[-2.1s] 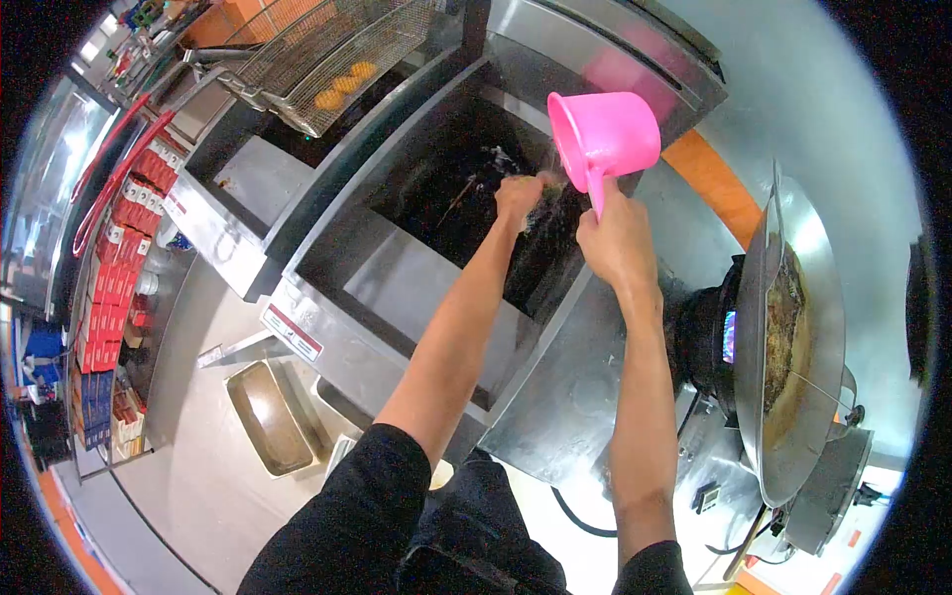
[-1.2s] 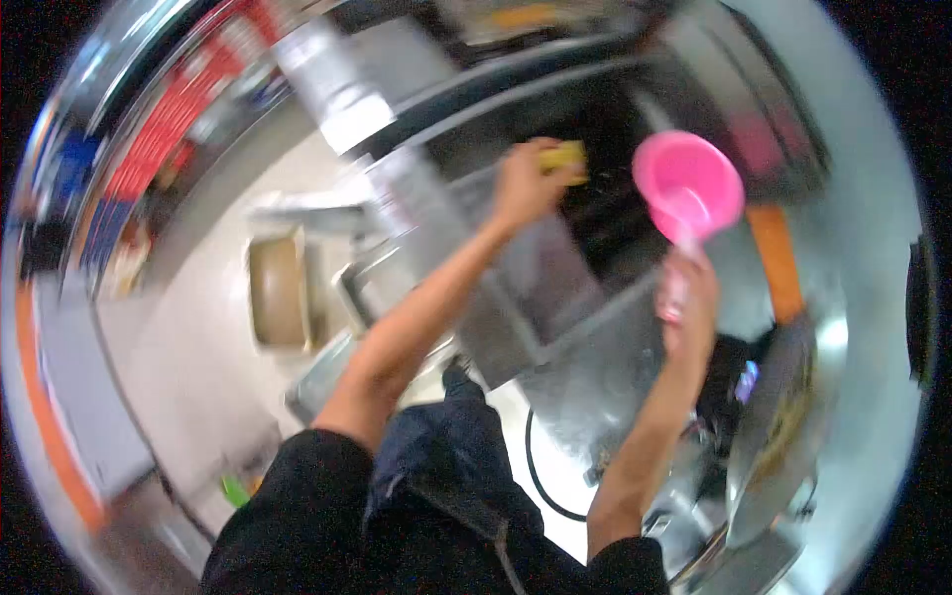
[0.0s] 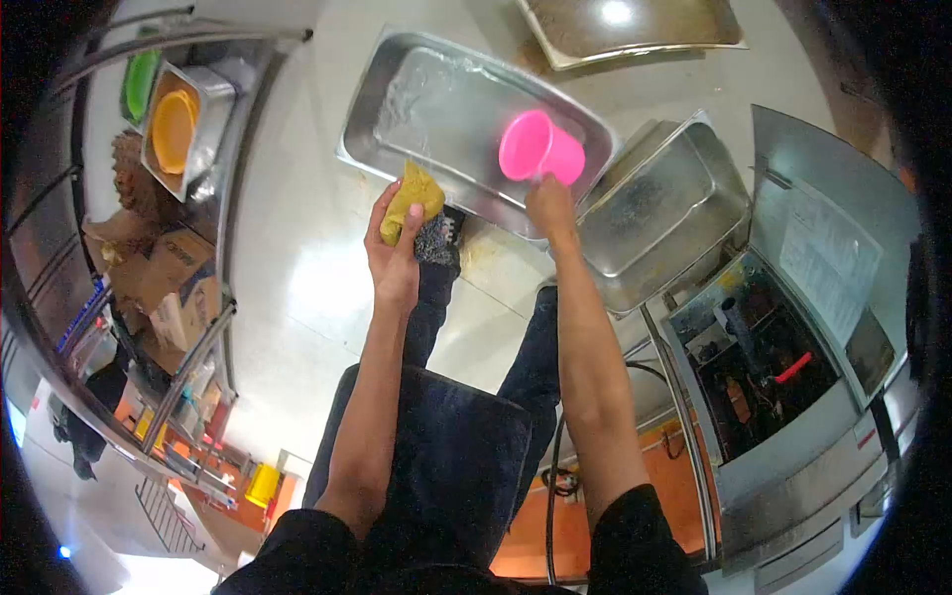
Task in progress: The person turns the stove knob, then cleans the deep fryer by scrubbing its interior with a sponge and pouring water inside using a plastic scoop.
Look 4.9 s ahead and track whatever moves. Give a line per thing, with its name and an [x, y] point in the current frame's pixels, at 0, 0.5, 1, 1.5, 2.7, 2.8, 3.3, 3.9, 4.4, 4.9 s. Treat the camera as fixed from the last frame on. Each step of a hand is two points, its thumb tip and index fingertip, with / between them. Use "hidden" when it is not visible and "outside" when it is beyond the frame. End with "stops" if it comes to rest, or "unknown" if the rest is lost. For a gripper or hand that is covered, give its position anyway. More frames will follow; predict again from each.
pink plastic scoop: [540, 149] [517, 138] [536, 142] [550, 149] [561, 165] [564, 175] [691, 466] hidden [840, 553] [828, 534]
yellow sponge with steel wool scourer: [418, 208] [415, 204] [570, 214] [599, 256] [630, 311] [650, 352] outside [787, 527] [781, 471] [783, 474]
left hand: [416, 201]/[402, 179] [408, 194]/[413, 184] [520, 170]/[511, 167] [546, 166]/[541, 171] [545, 183]/[527, 198] [543, 196]/[528, 213] [624, 525]/[570, 531] unknown
right hand: [534, 184]/[540, 184] [507, 171]/[518, 175] [581, 193]/[570, 184] [615, 240]/[604, 227] [647, 304]/[632, 274] [665, 347]/[652, 305] outside [793, 528]/[797, 527] [777, 478]/[784, 469] [778, 471]/[788, 463]

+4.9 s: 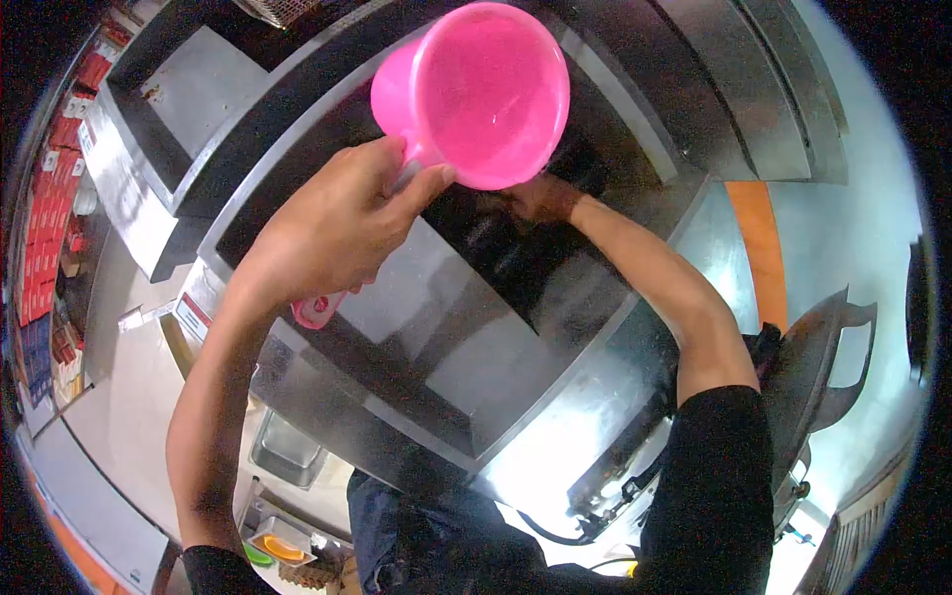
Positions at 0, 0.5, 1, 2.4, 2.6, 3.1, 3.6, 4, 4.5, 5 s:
pink plastic scoop: [473, 104] [470, 112] [477, 105] [408, 101] [412, 102] [394, 126] [348, 209] [329, 231] [350, 238] [350, 238]
yellow sponge with steel wool scourer: [512, 191] [479, 225] hidden hidden hidden hidden [531, 161] [585, 162] [573, 164] [617, 124]
left hand: [447, 173]/[420, 184] [445, 176]/[398, 199] [453, 170]/[418, 172] [375, 200]/[357, 181] [381, 201]/[359, 168] [360, 247]/[350, 208] [311, 325]/[287, 279] [303, 335]/[282, 272] [299, 354]/[249, 291] [417, 384]/[402, 364]
right hand: [506, 204]/[488, 192] [485, 218]/[473, 201] [463, 226]/[444, 201] [511, 181]/[508, 173] [465, 230]/[465, 225] [509, 200]/[510, 195] [532, 182]/[554, 152] [577, 164]/[600, 158] [575, 165]/[586, 160] [601, 162]/[602, 158]

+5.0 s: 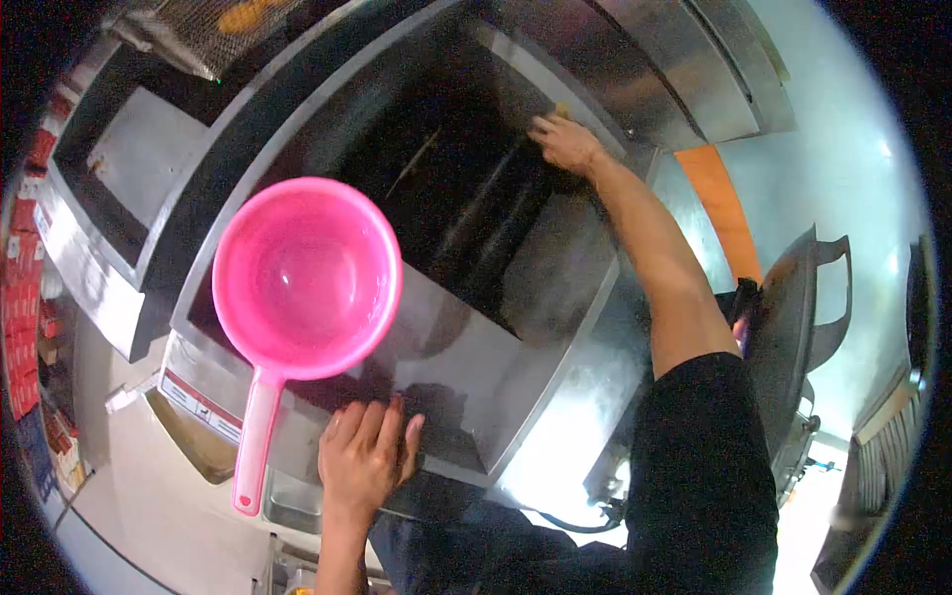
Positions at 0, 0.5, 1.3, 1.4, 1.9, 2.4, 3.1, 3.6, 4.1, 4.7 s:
yellow sponge with steel wool scourer: [558, 116] [566, 169] [561, 177] [536, 130] [576, 180] [530, 134] [570, 202] [536, 271] [552, 171] [465, 84]
left hand: [414, 414]/[395, 397] [414, 414]/[390, 402] [419, 413]/[387, 396] [420, 419]/[390, 396] [416, 411]/[387, 391] [417, 408]/[389, 388] [410, 407]/[387, 414] [410, 411]/[387, 406] [413, 409]/[387, 418] [413, 409]/[383, 413]
right hand: [548, 157]/[548, 152] [581, 176]/[576, 177] [564, 162]/[546, 154] [547, 139]/[532, 125] [580, 166]/[570, 160] [558, 143]/[543, 136] [583, 219]/[579, 201] [531, 261]/[529, 248] [560, 161]/[555, 154] [489, 105]/[489, 102]

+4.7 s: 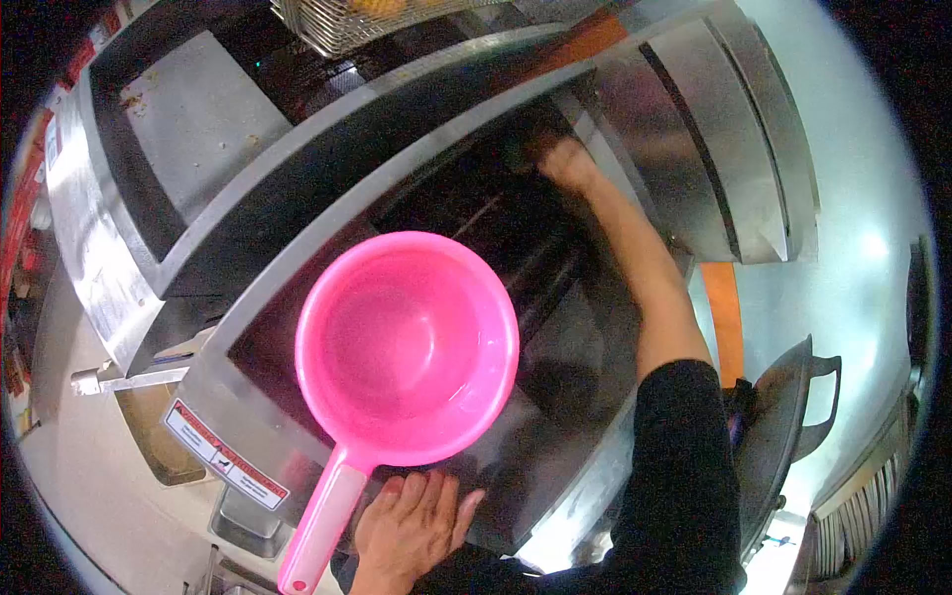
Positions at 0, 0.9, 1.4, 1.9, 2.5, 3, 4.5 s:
pink plastic scoop: [405, 351] [405, 351] [405, 351] [405, 351] [404, 347] [552, 262] [615, 473]
yellow sponge with steel wool scourer: [533, 152] [540, 197] [543, 220] [633, 214] [501, 490] [529, 465] [595, 465]
left hand: [476, 488]/[443, 489] [476, 490]/[446, 489] [479, 488]/[450, 496] [486, 499]/[456, 502] [342, 469]/[266, 455] [585, 372]/[545, 408] outside
right hand: [551, 180]/[550, 176] [551, 190]/[554, 184] [557, 216]/[557, 211] [645, 219]/[638, 192] [525, 486]/[523, 464] [546, 469]/[551, 435] [609, 470]/[588, 447]

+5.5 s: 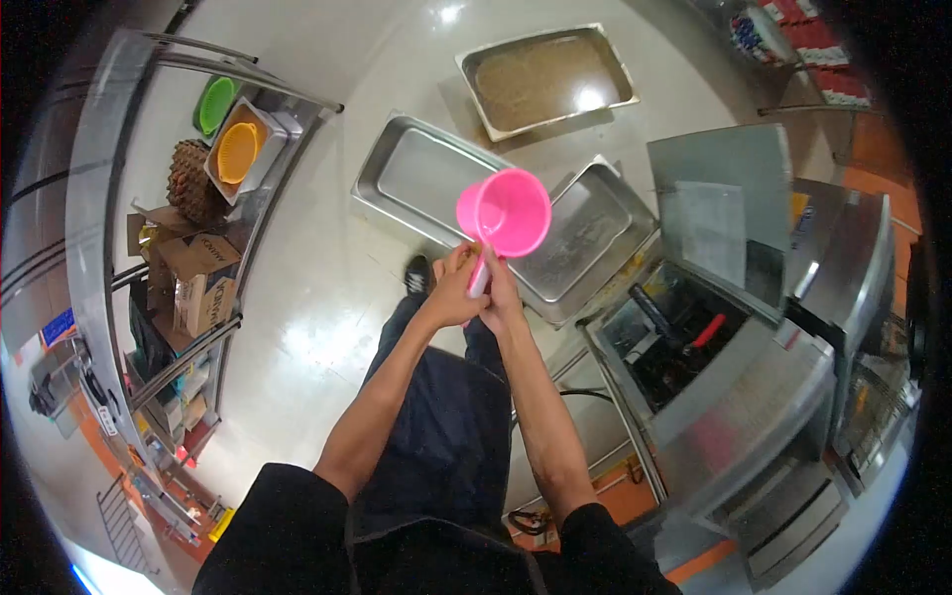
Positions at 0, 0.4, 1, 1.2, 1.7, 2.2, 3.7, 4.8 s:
pink plastic scoop: [506, 214] [476, 185] [462, 173] [463, 180] [494, 190] [462, 183] [793, 551] [765, 518]
yellow sponge with steel wool scourer: [535, 274] [454, 203] [434, 207] [433, 190] [424, 189] [412, 189] [795, 308] hidden
left hand: [485, 293]/[483, 248] [462, 227]/[457, 203] [439, 199]/[442, 194] [436, 192]/[433, 181] [428, 191]/[423, 186] [416, 190]/[409, 185] [814, 321]/[813, 269] [757, 400]/[759, 391]
right hand: [489, 243]/[477, 238] [463, 197]/[456, 199] [446, 189]/[444, 192] [456, 199]/[463, 203] [474, 207]/[486, 214] [447, 197]/[449, 210] outside/[756, 589] [757, 538]/[747, 536]

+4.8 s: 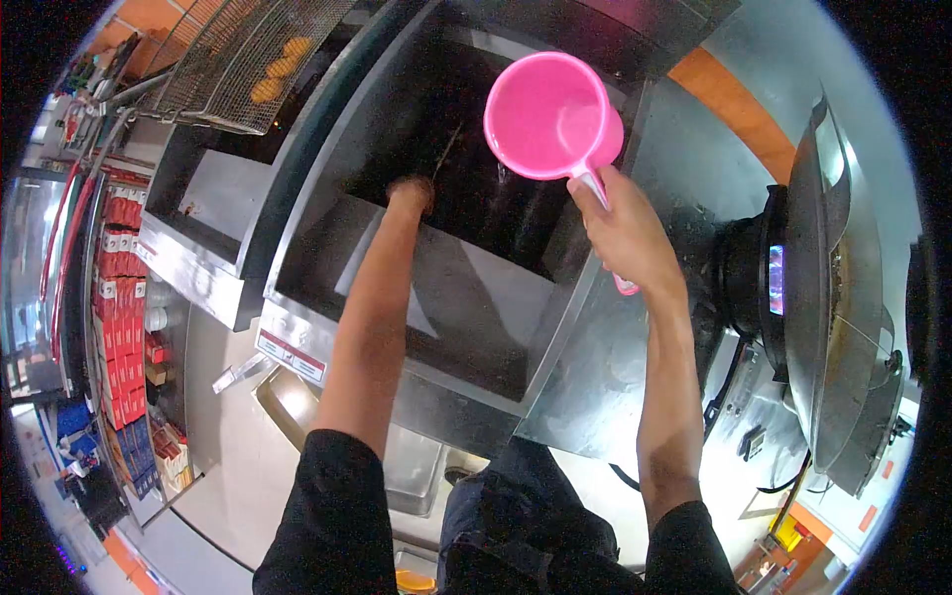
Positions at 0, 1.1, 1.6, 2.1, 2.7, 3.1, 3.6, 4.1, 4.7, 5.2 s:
pink plastic scoop: [553, 119] [523, 57] [520, 90] [521, 174] [551, 220] [514, 250] [602, 127] [684, 93] [580, 255] [566, 298]
yellow sponge with steel wool scourer: hidden hidden [456, 211] [441, 216] [389, 272] [481, 296] [511, 181] [474, 169] [327, 254] [371, 216]
left hand: [428, 186]/[422, 180] [446, 126]/[447, 119] [451, 213]/[440, 205] [431, 218]/[429, 207] [390, 273]/[395, 247] [490, 319]/[498, 289] [506, 191]/[500, 175] [477, 177]/[459, 163] [316, 230]/[322, 226] [322, 176]/[354, 187]
right hand: [575, 180]/[588, 189] [532, 98]/[546, 119] [543, 140]/[562, 148] [553, 246]/[573, 237] [588, 301]/[609, 292] [556, 338]/[575, 319] [616, 251]/[636, 232] [671, 213]/[704, 173] [669, 362]/[636, 353] [590, 426]/[602, 382]

